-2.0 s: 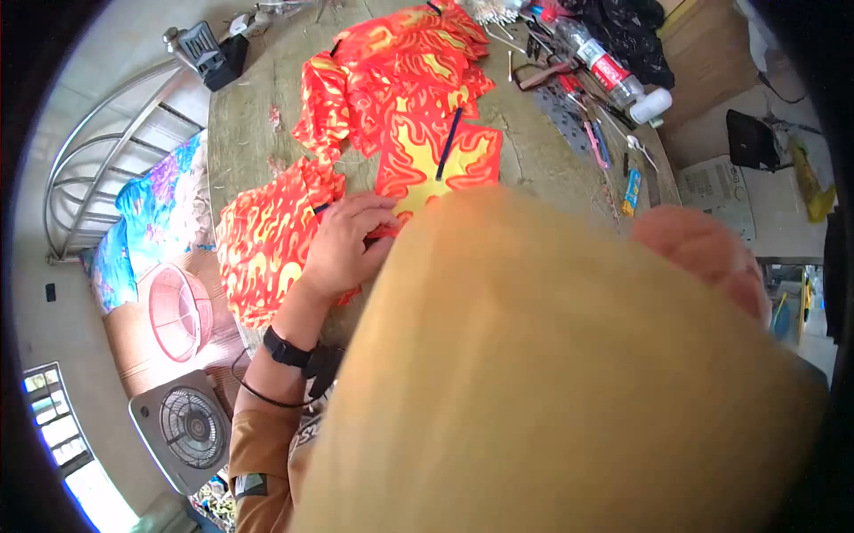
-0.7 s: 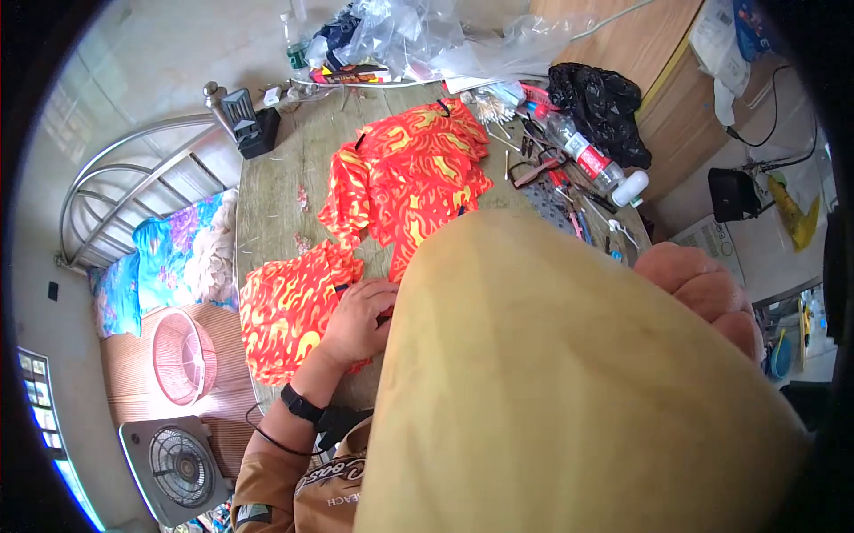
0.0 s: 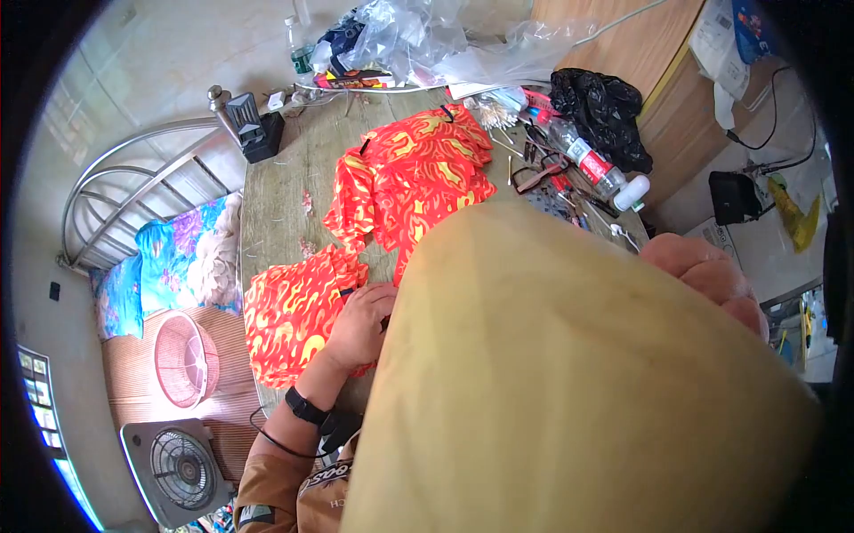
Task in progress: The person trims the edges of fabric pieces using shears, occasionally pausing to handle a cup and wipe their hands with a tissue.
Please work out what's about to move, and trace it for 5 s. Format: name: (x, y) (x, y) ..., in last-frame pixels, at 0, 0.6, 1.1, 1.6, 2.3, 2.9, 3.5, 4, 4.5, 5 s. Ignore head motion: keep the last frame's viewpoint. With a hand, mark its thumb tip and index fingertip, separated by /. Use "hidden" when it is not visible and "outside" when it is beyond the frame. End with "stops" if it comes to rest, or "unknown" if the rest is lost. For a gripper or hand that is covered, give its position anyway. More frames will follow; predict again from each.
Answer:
yellow plastic mug: (567, 380) (575, 386) (588, 391) (590, 383) (556, 321) (601, 289) (603, 295) (599, 291) (633, 277) (664, 288)
right hand: (588, 403)/(608, 337) (574, 386)/(594, 310) (577, 367)/(591, 289) (568, 338)/(580, 265) (577, 350)/(580, 328) (603, 314)/(604, 317) (603, 318)/(603, 319) (602, 318)/(600, 316) (639, 298)/(631, 298) (671, 306)/(661, 313)

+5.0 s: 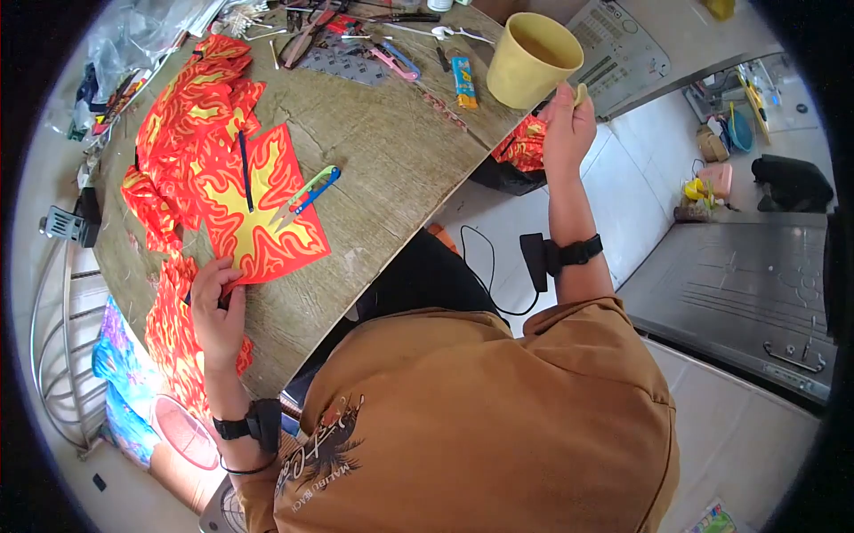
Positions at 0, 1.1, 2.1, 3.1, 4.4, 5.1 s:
yellow plastic mug: (532, 61) (491, 46) stops
right hand: (561, 84)/(552, 97) (518, 74)/(511, 79) (328, 243)/(333, 232) (314, 217)/(293, 187) outside unknown

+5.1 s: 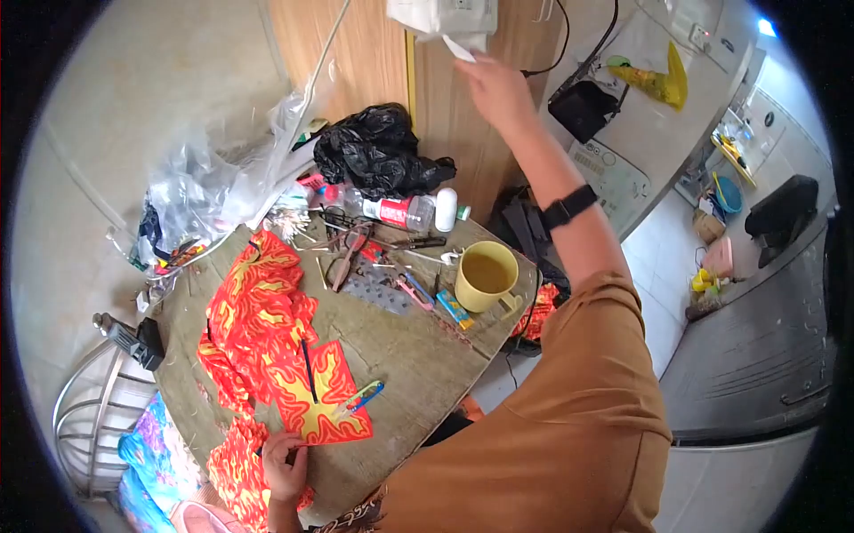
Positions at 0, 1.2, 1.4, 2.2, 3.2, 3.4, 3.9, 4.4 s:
white paper tissue: (459, 49) (466, 106) (494, 128) (453, 112) (535, 272) (531, 267) (523, 260) (518, 292)
right hand: (469, 80)/(458, 57) (492, 107)/(475, 87) (526, 131)/(511, 109) (487, 84)/(469, 76) (555, 261)/(555, 235) (527, 288)/(521, 265) (511, 286)/(505, 260) (511, 311)/(507, 290)

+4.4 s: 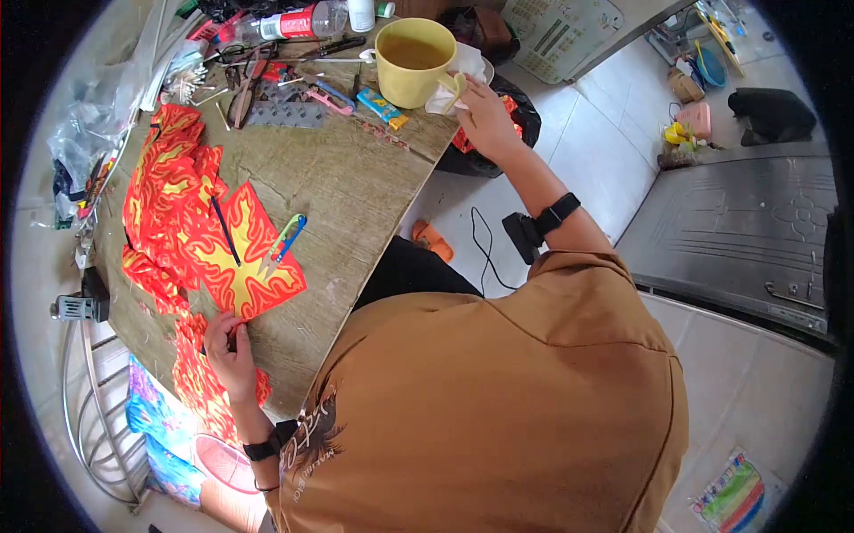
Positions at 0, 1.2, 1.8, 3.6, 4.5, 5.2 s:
white paper tissue: (462, 75) (462, 83) (517, 83) hidden hidden hidden
right hand: (458, 106)/(449, 82) (463, 92)/(456, 71) (506, 93)/(521, 75) unknown

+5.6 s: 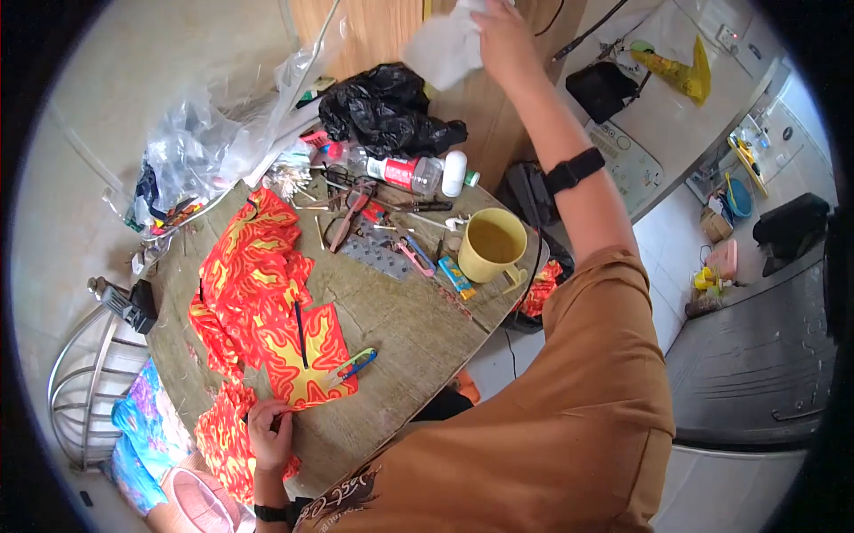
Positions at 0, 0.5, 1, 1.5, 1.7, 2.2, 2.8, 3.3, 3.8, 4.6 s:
white paper tissue: (447, 47) (505, 91) (541, 239) (532, 254) (525, 275) (537, 318) (527, 288) (538, 267) (527, 277) (510, 293)
right hand: (480, 21)/outside (525, 63)/(509, 42) (557, 230)/(553, 217) (522, 268)/(527, 250) (516, 288)/(517, 271) (546, 310)/(550, 296) (528, 289)/(534, 266) (549, 266)/(556, 249) (511, 243)/(504, 230) (517, 299)/(513, 289)

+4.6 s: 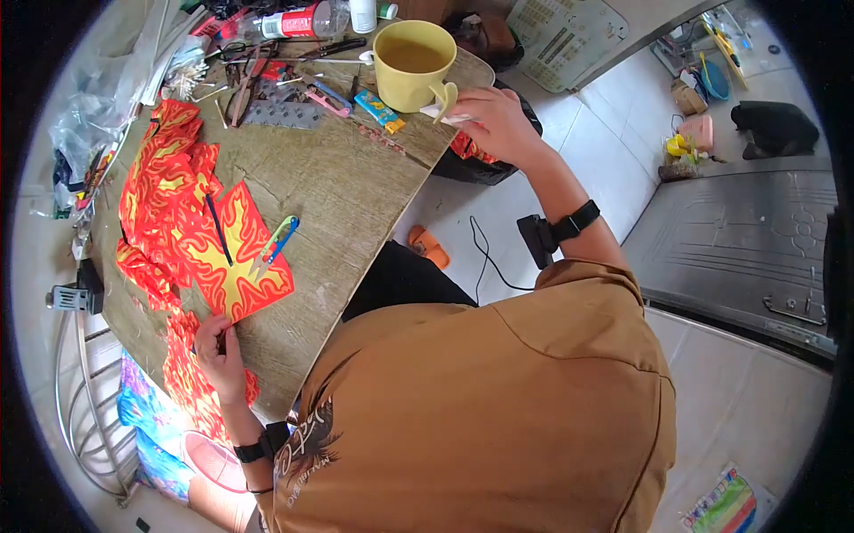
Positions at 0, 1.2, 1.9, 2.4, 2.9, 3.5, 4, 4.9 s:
white paper tissue: (447, 115) (493, 120) (495, 140) (497, 130) (469, 84) (504, 74) (594, 29) hidden
right hand: (460, 124)/(453, 114) (496, 120)/(495, 107) (499, 136)/(498, 123) (498, 134)/(501, 116) (473, 93)/(475, 72) (494, 90)/(497, 71) (573, 30)/(602, 21) (468, 171)/(466, 174)

